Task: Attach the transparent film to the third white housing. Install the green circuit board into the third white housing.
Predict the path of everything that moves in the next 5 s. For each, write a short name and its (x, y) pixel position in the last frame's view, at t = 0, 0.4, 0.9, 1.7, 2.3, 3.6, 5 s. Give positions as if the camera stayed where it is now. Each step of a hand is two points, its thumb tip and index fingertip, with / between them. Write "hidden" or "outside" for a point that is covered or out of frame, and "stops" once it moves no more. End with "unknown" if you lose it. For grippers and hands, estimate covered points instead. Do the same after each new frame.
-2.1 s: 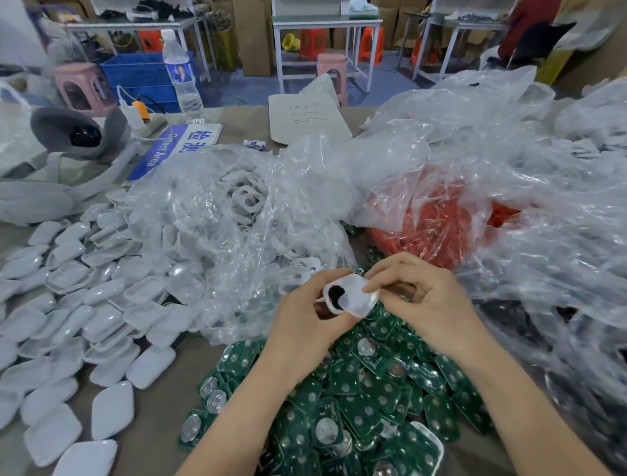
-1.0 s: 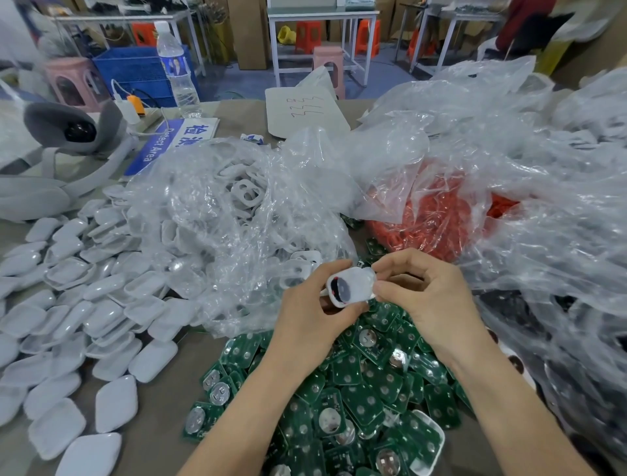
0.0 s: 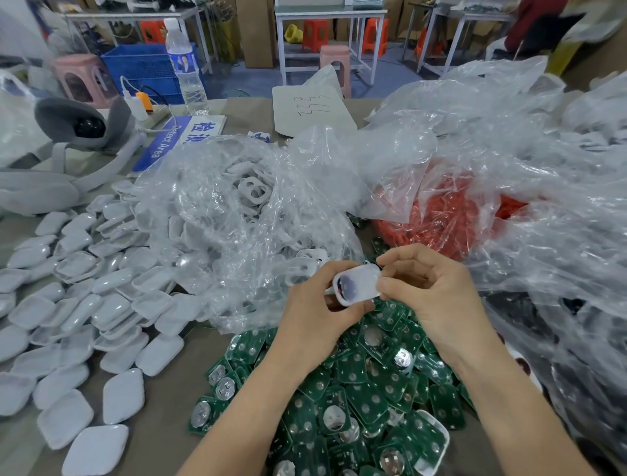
white plastic housing with dark lens: (357, 284) (355, 284) (355, 285) (360, 291) (342, 279) (346, 283) (357, 330)
transparent film: (361, 283) (356, 284) (355, 285) (360, 291) (342, 279) hidden (357, 330)
green circuit board with coin cell: hidden hidden hidden hidden (375, 286) (347, 278) (397, 312)
left hand: (376, 304)/(368, 270) (374, 303)/(368, 270) (372, 305)/(366, 268) (353, 294)/(372, 278) (325, 276)/(350, 263) (333, 287)/(357, 265) (362, 295)/(369, 299)
right hand: (375, 285)/(375, 264) (371, 286)/(371, 272) (368, 283)/(368, 273) (371, 285)/(368, 272) (358, 349)/(359, 321) (352, 274)/(352, 262) (407, 309)/(403, 292)

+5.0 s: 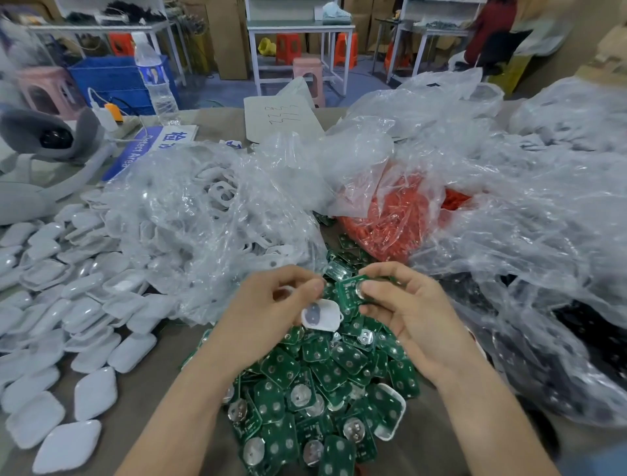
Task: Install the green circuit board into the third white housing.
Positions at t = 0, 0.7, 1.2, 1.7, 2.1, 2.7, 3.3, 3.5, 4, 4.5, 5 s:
white plastic housing with dark lens: (321, 315) (321, 315) (321, 315) (321, 315) (321, 315) (321, 315) (321, 315) (322, 315) (323, 291) (327, 301) (331, 298)
transparent film: (321, 315) (321, 315) (321, 315) (321, 315) (321, 315) (321, 315) (321, 315) (322, 315) (323, 291) (331, 303) (332, 300)
green circuit board with coin cell: (353, 293) (315, 332) (157, 354) (159, 361) (157, 367) (239, 330) (337, 286) (372, 274) (343, 263) (337, 275) (331, 271)
left hand: (321, 280)/(328, 284) (297, 334)/(296, 351) (126, 363)/(131, 351) (128, 408)/(151, 387) (137, 409)/(160, 382) (131, 402)/(117, 408) (294, 315)/(300, 300) (330, 321)/(318, 272) (327, 311)/(332, 277) (327, 312)/(336, 283) (311, 300)/(327, 284)
right hand: (361, 289)/(358, 276) (302, 338)/(310, 337) (152, 361)/(145, 352) (163, 369)/(157, 346) unknown

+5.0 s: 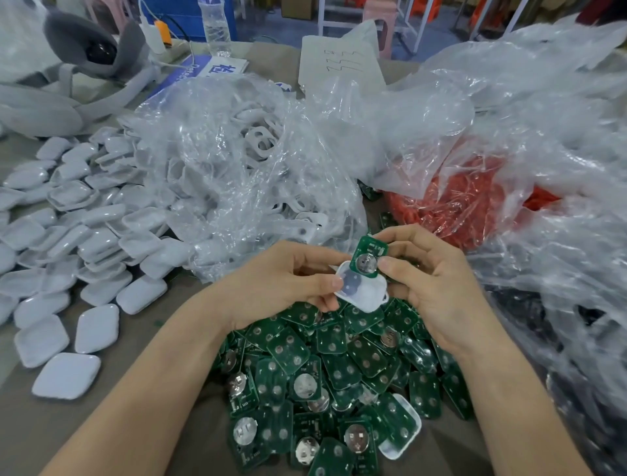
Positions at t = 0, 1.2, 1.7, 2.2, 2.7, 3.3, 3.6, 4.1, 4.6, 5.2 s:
white plastic housing with dark lens: (361, 287) (357, 267) (370, 257) (365, 268) (372, 268) (372, 254) (358, 256) (359, 263) (351, 256) (358, 262)
transparent film: (362, 290) (357, 267) (370, 257) (371, 261) (372, 266) (372, 254) (358, 256) (359, 263) (351, 256) (358, 262)
green circuit board with coin cell: (368, 257) hidden (372, 286) (355, 311) (372, 297) hidden hidden hidden hidden hidden
left hand: (337, 284)/(359, 269) (343, 280)/(358, 256) (356, 275)/(364, 237) (360, 268)/(370, 246) (355, 273)/(375, 250) (356, 263)/(357, 218) (346, 267)/(355, 241) (343, 255)/(360, 253) (344, 258)/(359, 242) (353, 268)/(371, 243)
right hand: (372, 263)/(371, 243) (361, 270)/(359, 277) (378, 267)/(360, 272) (356, 285)/(347, 295) (373, 272)/(349, 267) (375, 252)/(377, 271) (367, 248)/(366, 269) (364, 259)/(366, 275) (369, 253)/(368, 265) (372, 263)/(371, 273)

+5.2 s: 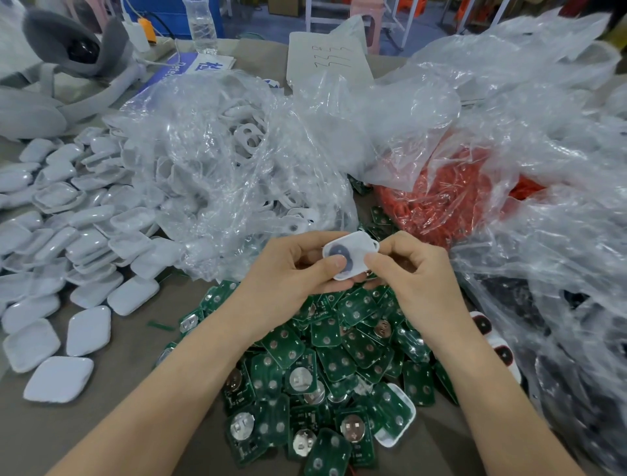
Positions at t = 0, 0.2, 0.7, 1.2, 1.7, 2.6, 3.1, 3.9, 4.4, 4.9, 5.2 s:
white plastic housing with dark lens: (350, 255) (348, 255) (347, 258) (345, 258) (352, 264) (367, 255) (358, 249) (379, 270) (361, 246) (354, 252) (357, 257)
transparent film: (350, 255) (348, 255) (347, 258) (345, 258) (352, 264) (367, 255) hidden hidden hidden (354, 252) (357, 257)
green circuit board with coin cell: hidden hidden hidden hidden hidden hidden (379, 228) (419, 244) (381, 222) (374, 230) (371, 235)
left hand: (345, 260)/(362, 235) (345, 261)/(360, 238) (351, 268)/(360, 240) (336, 253)/(354, 242) (345, 275)/(357, 246) (361, 258)/(368, 227) (343, 241)/(357, 234) (346, 246)/(357, 241) (349, 243)/(352, 235) (344, 254)/(341, 258) (345, 259)/(343, 260)
right hand: (364, 256)/(363, 266) (364, 257)/(363, 268) (363, 254)/(361, 268) (359, 248)/(361, 265) (349, 260)/(353, 265) (360, 253)/(355, 257) (357, 248)/(364, 240) (391, 247)/(406, 247) (358, 247)/(360, 231) (361, 255)/(358, 249) (360, 251)/(359, 247)

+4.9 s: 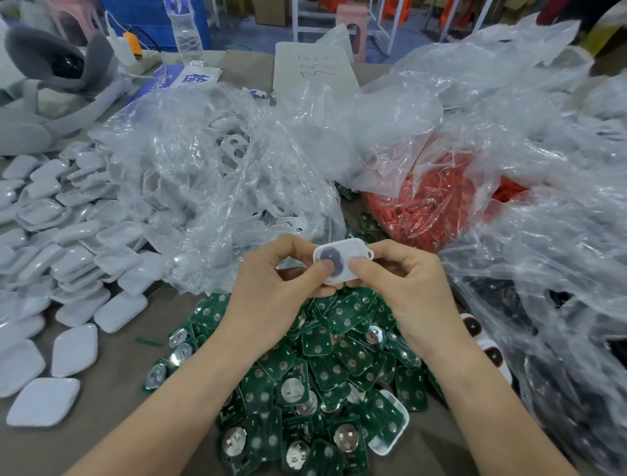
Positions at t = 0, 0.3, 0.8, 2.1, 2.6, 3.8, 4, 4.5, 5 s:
white plastic housing with dark lens: (342, 260) (345, 265) (350, 261) (352, 270) stops
transparent film: (342, 260) (345, 265) (350, 261) (352, 270) (350, 269) hidden hidden hidden hidden
green circuit board with coin cell: (360, 238) (357, 242) hidden (373, 250) (369, 252) (353, 267) (356, 268) (361, 277) (353, 267)
left hand: (332, 262)/(329, 266) (333, 267)/(331, 268) (370, 298)/(355, 215) (364, 302)/(340, 250) (361, 295)/(342, 248) (366, 296)/(346, 247) (365, 296)/(346, 248) (366, 303)/(350, 254) (370, 301)/(348, 250)
right hand: (349, 262)/(346, 256) (348, 258)/(346, 255) (359, 263)/(346, 263) (384, 270)/(378, 241) (380, 276)/(375, 245) (354, 282)/(352, 252) (356, 283)/(353, 255) (360, 292)/(356, 269) (357, 283)/(355, 255)

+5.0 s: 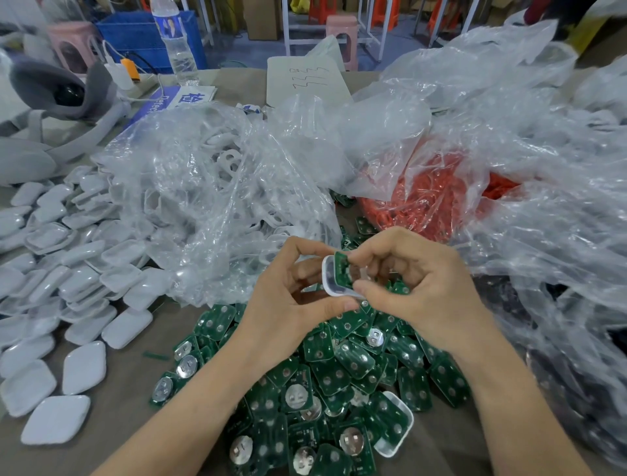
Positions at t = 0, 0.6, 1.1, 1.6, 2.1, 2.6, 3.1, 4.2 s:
left hand: (365, 303)/(342, 255) (365, 304)/(346, 256) (361, 300)/(342, 255) (360, 301)/(342, 254) (360, 299)/(346, 252) (335, 273)/(349, 254) (327, 276)/(351, 257) (351, 298)/(345, 241)
right hand: (352, 287)/(349, 260) (355, 292)/(348, 269) (360, 289)/(352, 265) (354, 291)/(350, 268) (354, 289)/(351, 266) (351, 286)/(351, 256) (352, 291)/(347, 277) (349, 274)/(346, 250)

